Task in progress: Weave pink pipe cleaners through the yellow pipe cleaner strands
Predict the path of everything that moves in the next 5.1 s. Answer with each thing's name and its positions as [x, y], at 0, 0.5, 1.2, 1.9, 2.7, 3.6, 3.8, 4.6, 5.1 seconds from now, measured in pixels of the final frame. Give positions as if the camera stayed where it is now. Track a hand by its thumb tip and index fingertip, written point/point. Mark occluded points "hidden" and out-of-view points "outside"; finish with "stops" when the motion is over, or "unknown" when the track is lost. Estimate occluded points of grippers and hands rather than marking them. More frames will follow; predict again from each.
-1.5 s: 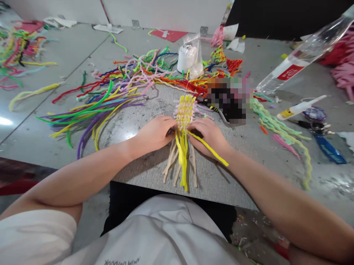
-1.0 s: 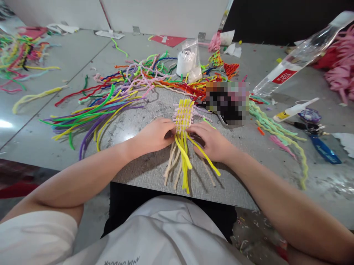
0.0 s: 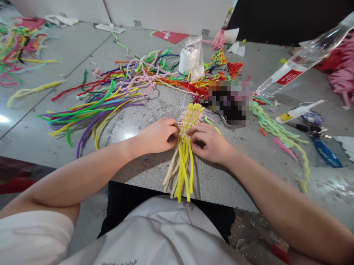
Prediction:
left hand: [175, 139]/[175, 141] [174, 137]/[175, 138] [175, 138]/[175, 140] [172, 142]/[172, 146] [176, 141]/[175, 145] [175, 142]/[179, 144] [174, 141]/[177, 145] [181, 141]/[180, 142] [181, 145]/[179, 144]
right hand: [191, 143]/[193, 147] [192, 141]/[194, 146] [191, 143]/[193, 146] [191, 145]/[192, 150] [194, 144]/[194, 148] [188, 145]/[189, 148] [187, 145]/[189, 148] [190, 152]/[193, 152] [191, 152]/[187, 153]

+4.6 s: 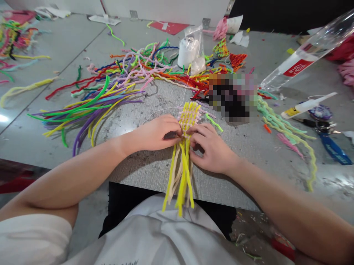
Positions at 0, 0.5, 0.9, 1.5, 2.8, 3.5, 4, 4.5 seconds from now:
left hand: [181, 139]/[179, 140] [181, 143]/[178, 142] [178, 143]/[178, 143] [184, 145]/[178, 143] [173, 142]/[177, 145] [169, 143]/[176, 150] [169, 145]/[174, 154] [166, 154]/[177, 163]
right hand: [190, 150]/[193, 151] [192, 150]/[187, 151] [189, 153]/[183, 154] [188, 153]/[185, 156] [184, 159]/[183, 158] [187, 159]/[179, 156] [189, 166]/[182, 165] [191, 159]/[181, 161]

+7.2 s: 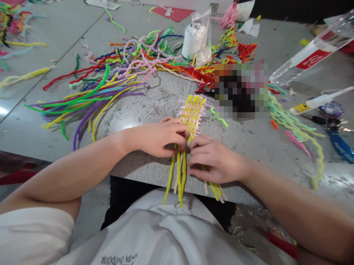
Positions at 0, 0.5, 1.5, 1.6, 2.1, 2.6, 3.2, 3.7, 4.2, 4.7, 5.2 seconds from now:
left hand: [175, 151]/[178, 153] [179, 148]/[181, 145] [179, 136]/[183, 135] [179, 135]/[181, 134] [179, 135]/[181, 136] [180, 134]/[181, 135] [181, 131]/[183, 130] [182, 129]/[182, 126] stops
right hand: [188, 170]/[190, 170] [187, 156]/[183, 152] [187, 164]/[181, 158] [188, 155]/[183, 152] [189, 143]/[185, 137] [189, 139]/[185, 135] [193, 131]/[188, 132] [193, 130]/[189, 131] [197, 127]/[191, 129] [198, 124]/[192, 125] [197, 126]/[193, 126]

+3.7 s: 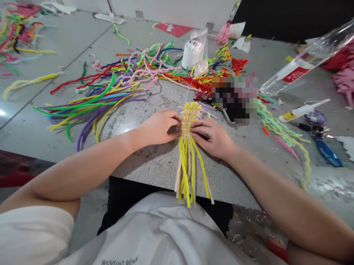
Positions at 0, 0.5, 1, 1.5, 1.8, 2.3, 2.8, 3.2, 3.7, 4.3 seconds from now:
left hand: [181, 133]/[181, 130] [181, 131]/[182, 130] [180, 130]/[182, 131] [181, 131]/[181, 130] [181, 132]/[181, 130] [180, 136]/[180, 134] [177, 137]/[177, 137] [177, 137]/[177, 138] [178, 137]/[179, 138] [178, 136]/[179, 135]
right hand: [192, 134]/[188, 135] [195, 131]/[190, 133] [197, 129]/[191, 130] [195, 131]/[192, 131] [195, 134]/[191, 130] [194, 138]/[191, 132] [193, 138]/[189, 140] [191, 140]/[186, 141] [190, 141]/[182, 138] [189, 142]/[181, 136]

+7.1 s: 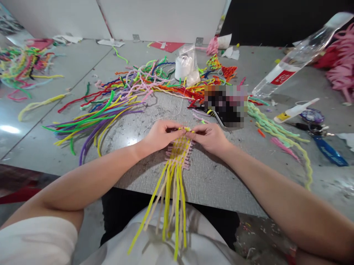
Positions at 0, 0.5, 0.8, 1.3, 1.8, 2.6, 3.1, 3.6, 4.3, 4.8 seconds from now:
yellow and pink woven pipe cleaner piece: [177, 160] [177, 157] [173, 143] [171, 147] [177, 147] [179, 147] [180, 146] [180, 148] [180, 148] [183, 150]
short pink pipe cleaner: [200, 118] [200, 118] [200, 118] [200, 118] [190, 134] [179, 148] [179, 143] [176, 145] [176, 146] [177, 151]
left hand: [186, 132]/[184, 135] [177, 125]/[179, 123] [169, 114]/[169, 106] [161, 138]/[160, 138] [171, 150]/[162, 147] [173, 162]/[172, 163] [173, 157]/[177, 161] [169, 169]/[178, 178] [172, 168]/[173, 172] [172, 170]/[175, 175]
right hand: [182, 134]/[189, 140] [212, 116]/[211, 121] [209, 127]/[210, 128] [207, 123]/[204, 123] [202, 134]/[195, 135] [187, 153]/[180, 157] [185, 157]/[181, 157] [187, 158]/[180, 160] [183, 161]/[181, 160] [187, 163]/[186, 168]

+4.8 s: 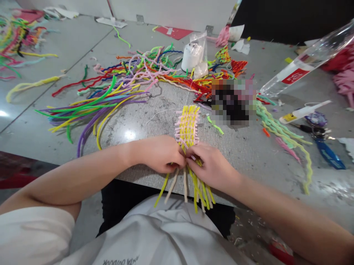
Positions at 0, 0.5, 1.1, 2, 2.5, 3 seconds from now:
left hand: [174, 165]/[177, 170] [178, 165]/[178, 168] [179, 162]/[181, 163] [185, 157]/[185, 161] [183, 155]/[185, 156] [184, 151]/[187, 153]
right hand: [190, 158]/[190, 163] [191, 163]/[191, 163] [193, 163]/[193, 161] [191, 167]/[194, 167] [186, 162]/[190, 167] [191, 153]/[191, 159]

